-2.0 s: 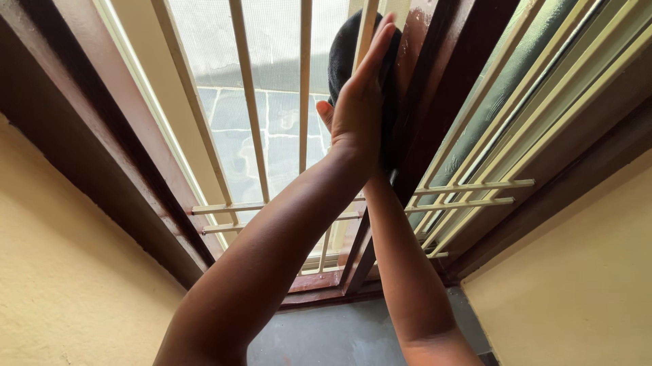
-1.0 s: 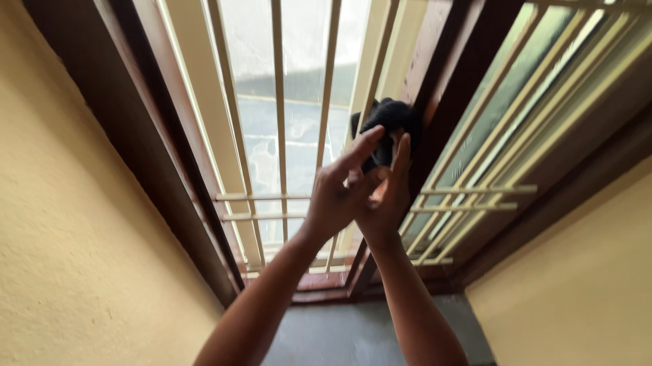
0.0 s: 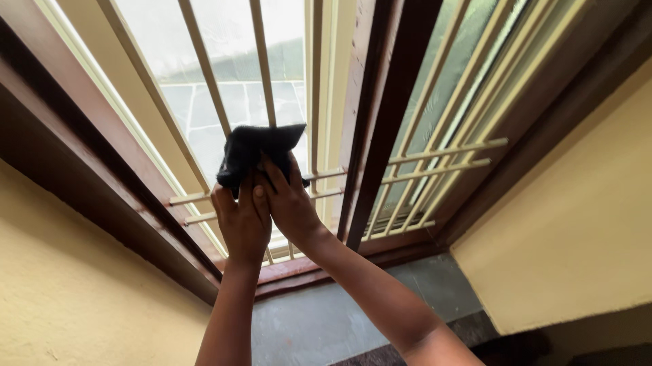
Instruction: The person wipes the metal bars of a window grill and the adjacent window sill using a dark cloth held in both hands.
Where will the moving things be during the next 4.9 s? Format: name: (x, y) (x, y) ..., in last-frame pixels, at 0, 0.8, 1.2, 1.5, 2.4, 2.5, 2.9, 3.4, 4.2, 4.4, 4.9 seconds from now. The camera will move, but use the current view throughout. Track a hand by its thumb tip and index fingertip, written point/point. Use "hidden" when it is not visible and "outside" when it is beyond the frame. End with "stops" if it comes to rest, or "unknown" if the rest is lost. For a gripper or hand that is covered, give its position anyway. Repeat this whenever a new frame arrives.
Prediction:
black cloth: (259, 153) outside (209, 118) (217, 128) (176, 31) (168, 31) (157, 15) outside outside (148, 7) (211, 24)
left hand: (261, 184)/(248, 167) (187, 37)/outside (185, 139)/(196, 119) (194, 123)/(188, 108) (152, 17)/outside (163, 12)/outside (170, 10)/outside outside outside outside (214, 16)/outside
right hand: (265, 187)/(256, 167) (151, 47)/outside (198, 174)/(190, 149) (250, 170)/(245, 166) (185, 116)/(179, 76) (199, 121)/(189, 96) (210, 56)/(193, 8) outside (161, 2)/outside (198, 54)/(206, 10) (219, 83)/(216, 55)

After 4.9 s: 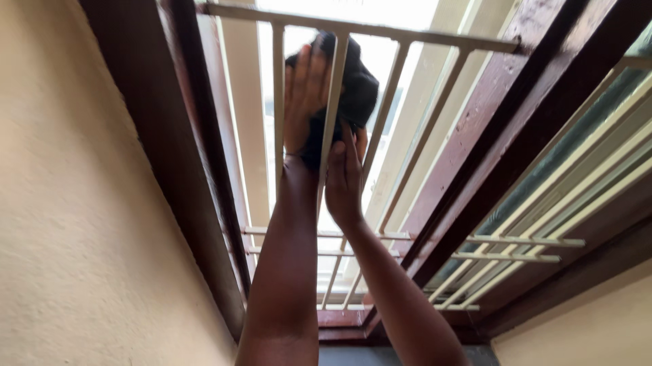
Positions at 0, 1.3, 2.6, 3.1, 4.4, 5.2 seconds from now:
black cloth: (341, 94) (304, 154) (346, 80) (324, 225) (285, 298) (278, 291)
left hand: (340, 85)/(333, 57) (295, 177)/(318, 148) (285, 121)/(292, 69) (324, 228)/(308, 201) (287, 311)/(282, 296) (254, 295)/(269, 283)
right hand: (337, 146)/(339, 120) (324, 204)/(305, 198) (343, 123)/(360, 96) (332, 273)/(325, 263) (296, 318)/(292, 302) (279, 317)/(291, 294)

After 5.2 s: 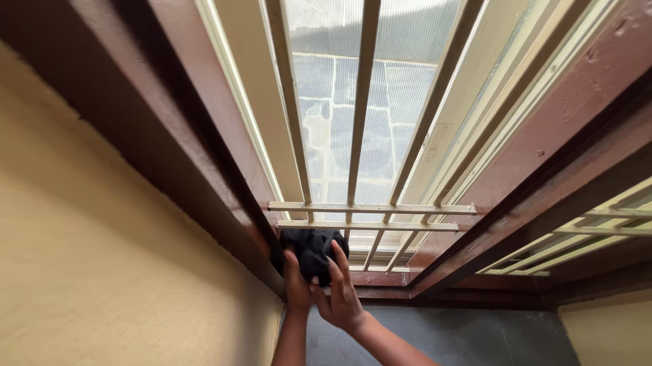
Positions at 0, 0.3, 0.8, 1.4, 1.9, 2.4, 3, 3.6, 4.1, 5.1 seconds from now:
black cloth: (315, 252) (311, 250) (313, 256) (350, 321) (341, 283) (384, 284) (352, 282) (373, 277) (387, 287) (470, 351)
left hand: (289, 254)/(305, 240) (318, 251)/(321, 237) (326, 265)/(323, 248) (318, 304)/(316, 308) (326, 309)/(325, 287) (372, 285)/(366, 262) (337, 285)/(330, 272) (373, 282)/(363, 270) (389, 292)/(375, 268) (470, 320)/(463, 320)
right hand: (317, 283)/(329, 261) (314, 288)/(306, 272) (322, 284)/(316, 273) (378, 299)/(373, 296) (324, 281)/(325, 271) (368, 262)/(371, 258) (335, 265)/(339, 255) (347, 297)/(357, 273) (396, 315)/(391, 295) (491, 320)/(496, 315)

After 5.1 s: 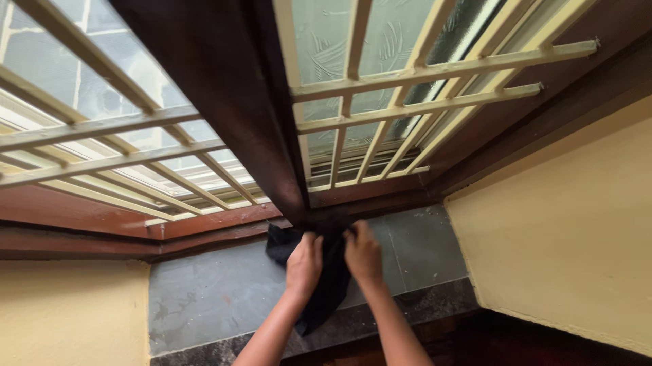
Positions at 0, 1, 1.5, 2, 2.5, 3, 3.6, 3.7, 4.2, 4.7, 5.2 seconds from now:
black cloth: (324, 269) (385, 185) (364, 193) (361, 191) (398, 198) (379, 197) (331, 224) (322, 240) (314, 269) (294, 301) (213, 297)
left hand: (320, 239)/(314, 241) (378, 202)/(372, 176) (351, 212)/(345, 199) (363, 207)/(344, 183) (408, 191)/(401, 161) (372, 212)/(364, 185) (309, 257)/(318, 241) (295, 268)/(299, 253) (309, 263)/(293, 240) (266, 303)/(255, 286) (143, 316)/(121, 310)
right hand: (346, 232)/(352, 226) (393, 156)/(400, 159) (368, 164)/(374, 168) (333, 180)/(343, 181) (416, 147)/(427, 137) (377, 164)/(386, 166) (337, 214)/(347, 205) (332, 243)/(343, 231) (380, 254)/(384, 254) (334, 263)/(337, 254) (308, 247)/(309, 237)

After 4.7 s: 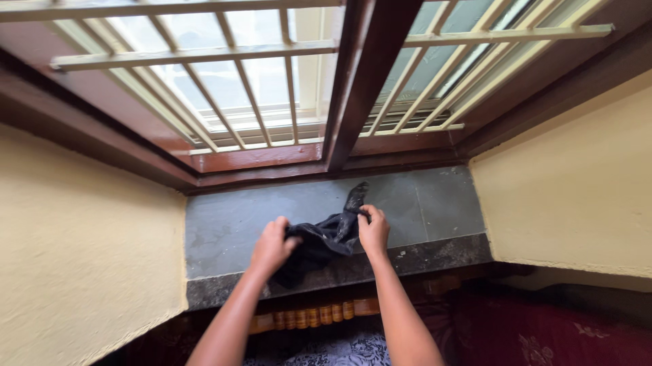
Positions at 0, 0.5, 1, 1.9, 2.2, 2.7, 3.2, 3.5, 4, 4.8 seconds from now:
black cloth: (321, 242) (264, 215) (272, 246) (265, 237) (266, 237) (281, 229) (264, 228) (267, 218) (209, 221) (254, 158)
left hand: (297, 240)/(287, 223) (203, 221)/(186, 210) (234, 312)/(245, 292) (244, 297)/(245, 304) (257, 265)/(250, 255) (274, 291)/(281, 254) (241, 231)/(239, 234) (249, 237)/(233, 219) (202, 254)/(180, 227) (247, 183)/(244, 163)
right hand: (360, 213)/(364, 206) (351, 183)/(353, 174) (349, 256)/(352, 244) (254, 315)/(249, 275) (249, 276)/(256, 264) (319, 256)/(304, 236) (282, 216)/(284, 209) (267, 246)/(253, 217) (206, 252)/(189, 224) (264, 174)/(244, 159)

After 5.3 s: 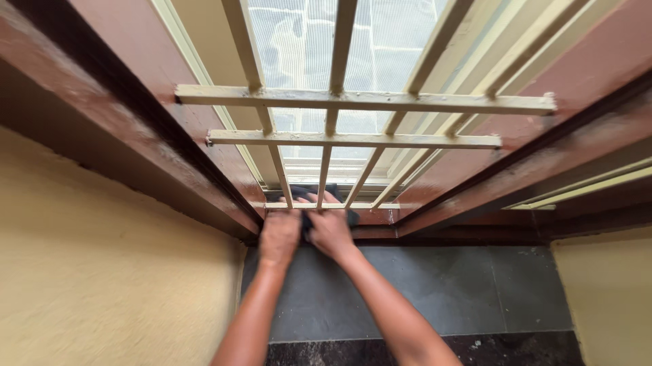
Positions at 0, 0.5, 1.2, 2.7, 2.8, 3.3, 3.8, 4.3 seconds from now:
black cloth: (311, 208) (330, 200) (317, 198) (316, 188) (317, 191) (361, 203) (371, 245) (385, 298)
left hand: (294, 223)/(294, 205) (326, 235)/(324, 211) (322, 209)/(312, 195) (311, 188)/(302, 194) (308, 194)/(305, 190) (348, 212)/(352, 205) (365, 265)/(368, 261) (361, 299)/(361, 289)
right hand: (317, 226)/(306, 201) (344, 216)/(350, 193) (325, 203)/(329, 200) (316, 194)/(316, 184) (324, 203)/(318, 188) (375, 222)/(372, 211) (399, 284)/(391, 278) (407, 295)/(401, 290)

